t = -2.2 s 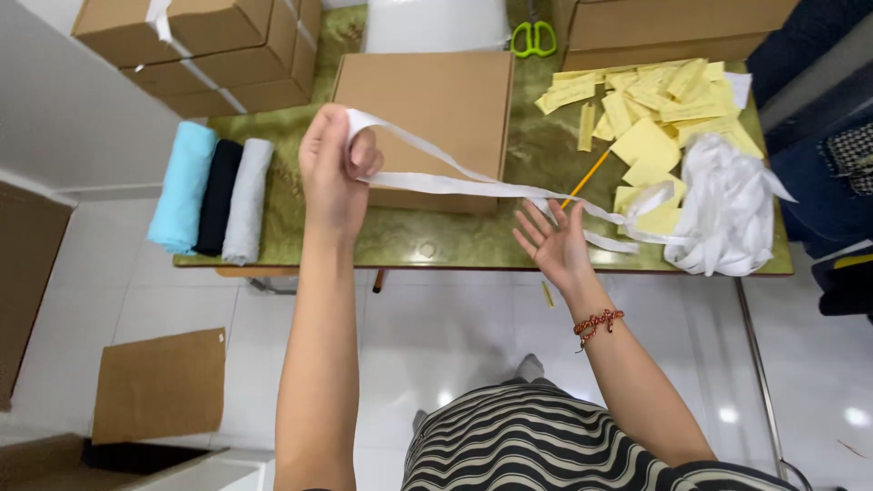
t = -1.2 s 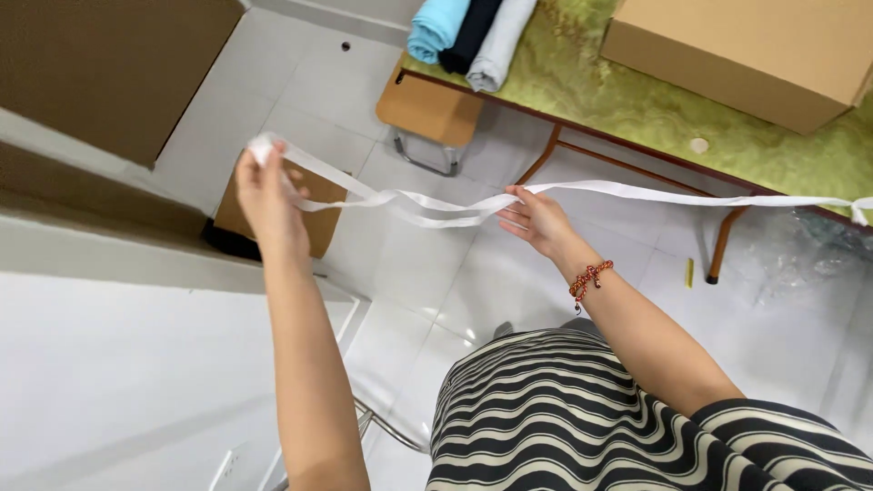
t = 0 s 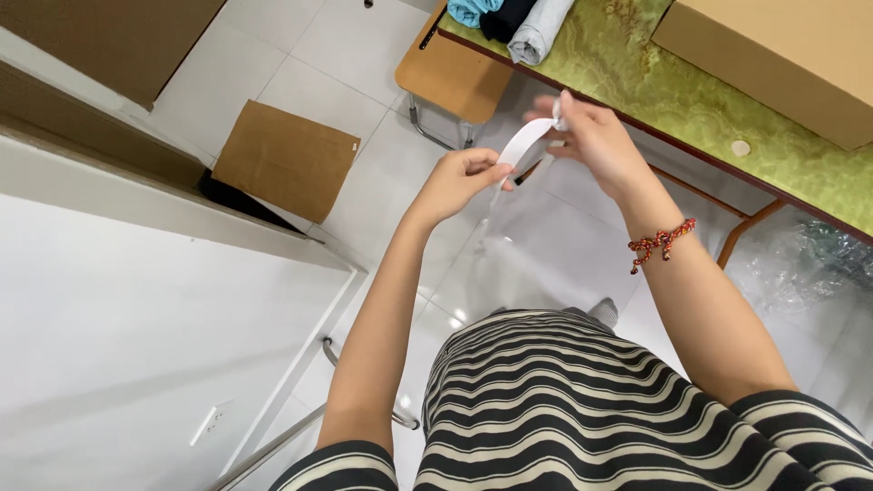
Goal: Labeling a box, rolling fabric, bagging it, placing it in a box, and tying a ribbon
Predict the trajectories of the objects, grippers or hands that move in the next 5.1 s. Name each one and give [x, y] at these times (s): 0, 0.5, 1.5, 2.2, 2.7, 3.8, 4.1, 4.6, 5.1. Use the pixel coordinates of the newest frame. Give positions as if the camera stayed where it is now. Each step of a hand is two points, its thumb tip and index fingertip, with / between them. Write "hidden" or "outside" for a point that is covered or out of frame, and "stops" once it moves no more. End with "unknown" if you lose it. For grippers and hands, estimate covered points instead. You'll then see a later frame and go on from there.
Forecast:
long white ribbon: [525, 139] [541, 152] [553, 150] [521, 156] [551, 161] [854, 66] outside outside outside
left hand: [510, 167]/[514, 176] [557, 143]/[557, 155] [568, 154]/[558, 168] [479, 155]/[474, 166] [545, 147]/[530, 172] [732, 16]/[712, 24] outside outside outside
right hand: [560, 93]/[532, 102] [545, 95]/[546, 140] [556, 115]/[557, 152] [563, 142]/[566, 157] [555, 146]/[565, 165] outside outside outside outside

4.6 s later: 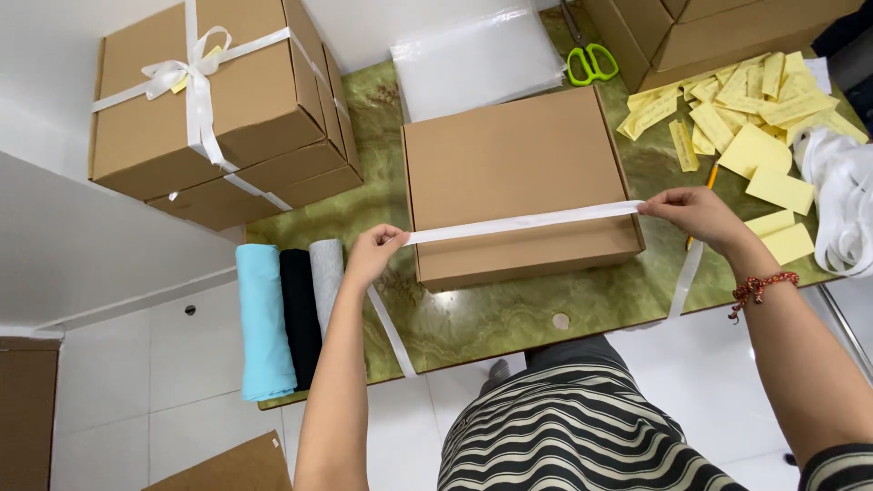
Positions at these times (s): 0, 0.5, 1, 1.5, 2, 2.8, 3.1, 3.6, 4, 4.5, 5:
long white ribbon: [525, 221] [513, 182] [517, 185] [517, 194] [510, 182] [410, 318] [411, 317] [590, 239] [525, 276] [520, 265] [518, 267]
flat brown cardboard box: [518, 188] [518, 188] [518, 188] [525, 206] [538, 222] [522, 177] [522, 181] [514, 190] [518, 205] stops
left hand: [408, 235]/[405, 241] [405, 196]/[399, 203] [403, 204]/[409, 212] [403, 217]/[411, 227] [390, 231]/[395, 233] [362, 232]/[370, 242] [363, 243]/[375, 253] [431, 273]/[431, 268] [505, 273]/[503, 270] [522, 268]/[518, 265] [519, 267]/[513, 274]
right hand: [638, 207]/[643, 218] [629, 162]/[630, 165] [624, 181]/[618, 185] [622, 201]/[623, 202] [632, 195]/[643, 199] [642, 176]/[648, 176] [642, 203]/[646, 214] [573, 249]/[569, 244] [530, 265]/[534, 267] [516, 259]/[523, 263] [512, 259]/[521, 260]

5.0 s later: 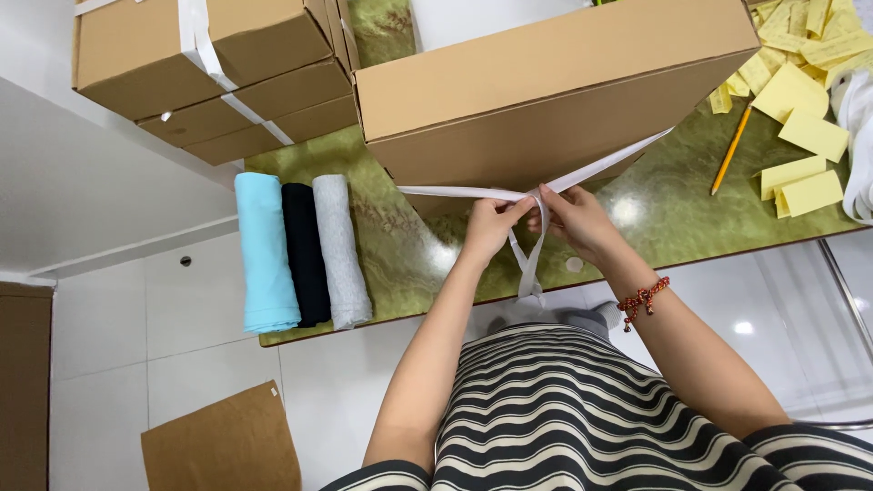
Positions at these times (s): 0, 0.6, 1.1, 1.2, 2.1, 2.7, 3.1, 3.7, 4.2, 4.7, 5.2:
left hand: [538, 196]/[530, 205] [534, 200]/[527, 202] [532, 205]/[525, 206] [531, 207]/[524, 208] [530, 211]/[516, 207] [500, 227]/[497, 236] [532, 130]/[545, 153] unknown
right hand: [532, 185]/[539, 192] [533, 221]/[552, 194] [542, 213]/[541, 200] [543, 213]/[543, 206] [536, 207]/[540, 211] [534, 197]/[539, 210] [534, 199]/[539, 210] [537, 197]/[555, 218] [541, 207]/[541, 216] stops

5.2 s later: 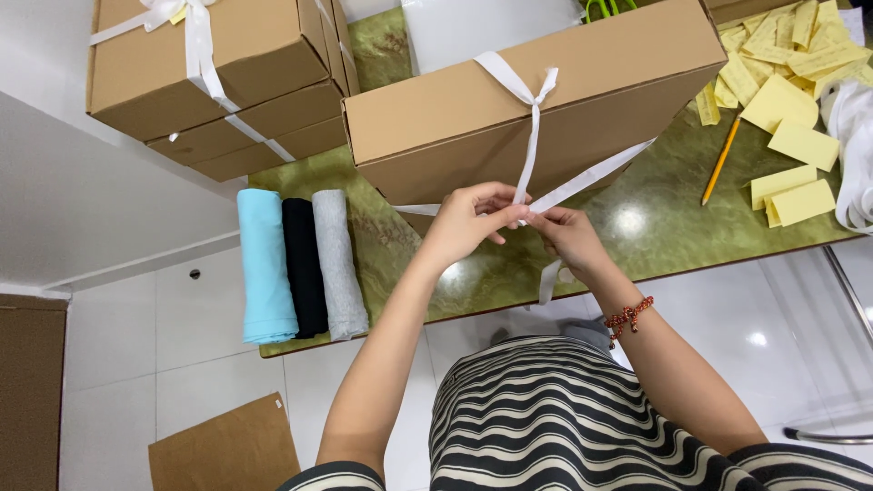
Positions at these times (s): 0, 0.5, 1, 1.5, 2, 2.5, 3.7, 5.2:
long white ribbon: [525, 211] [516, 218] [528, 212] [523, 213] [524, 209] [525, 199] [516, 198] [508, 192]
left hand: [526, 209]/[527, 198] [510, 229]/[512, 195] [522, 228]/[520, 214] [526, 221]/[535, 219] [525, 199]/[520, 192] [531, 164]/[525, 166] [508, 180]/[506, 161] [529, 51]/[529, 16]
right hand: [529, 216]/[530, 224] [530, 217]/[531, 226] [529, 215]/[530, 224] [526, 213]/[527, 223] [528, 214]/[529, 222] [525, 205]/[526, 219] [519, 206]/[523, 219] [522, 195]/[544, 219]

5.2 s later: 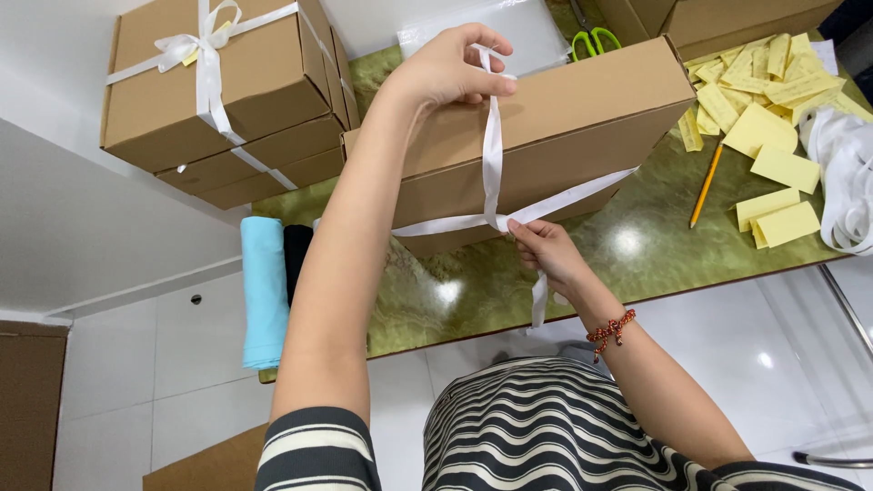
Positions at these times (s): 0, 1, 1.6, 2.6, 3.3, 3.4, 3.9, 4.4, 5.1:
long white ribbon: [495, 220] [499, 220] [499, 218] [499, 215] [506, 223] [508, 223] [506, 218] [497, 201] [497, 200]
left hand: [509, 91]/[508, 60] [462, 49]/[495, 45] [449, 43]/[493, 29] [458, 0]/[449, 52] [511, 192]/[503, 187] [522, 181]/[513, 190] [523, 126]/[500, 130] [514, 122]/[477, 124] [500, 110]/[480, 57]
right hand: [510, 222]/[532, 244] [509, 222]/[501, 237] [509, 222]/[502, 238] [509, 220]/[509, 238] [509, 227]/[512, 241] [508, 228]/[513, 244] [513, 226]/[500, 236] [503, 211]/[497, 225] [502, 211]/[496, 226]

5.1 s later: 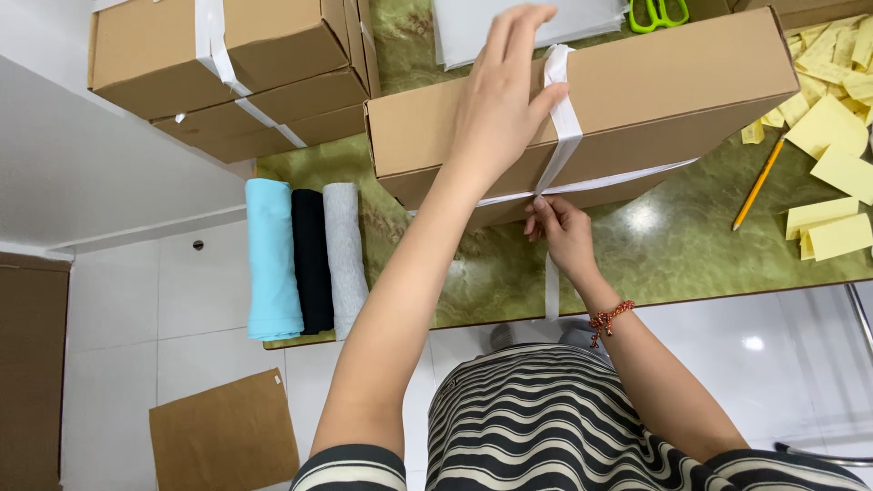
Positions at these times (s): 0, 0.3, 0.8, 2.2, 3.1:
long white ribbon: [539, 191] [540, 191] [541, 194] [482, 210] [480, 285]
flat brown cardboard box: [573, 125] [573, 125] [576, 127] [518, 151] [549, 224]
left hand: [562, 88]/[551, 20] [555, 83]/[566, 53] [613, 119]/[573, 45] [473, 131]/[406, 88] [509, 301]/[542, 178]
right hand: [537, 199]/[528, 214] [537, 199]/[526, 212] [536, 201]/[524, 208] [544, 258]/[529, 277] [589, 146]/[552, 136]

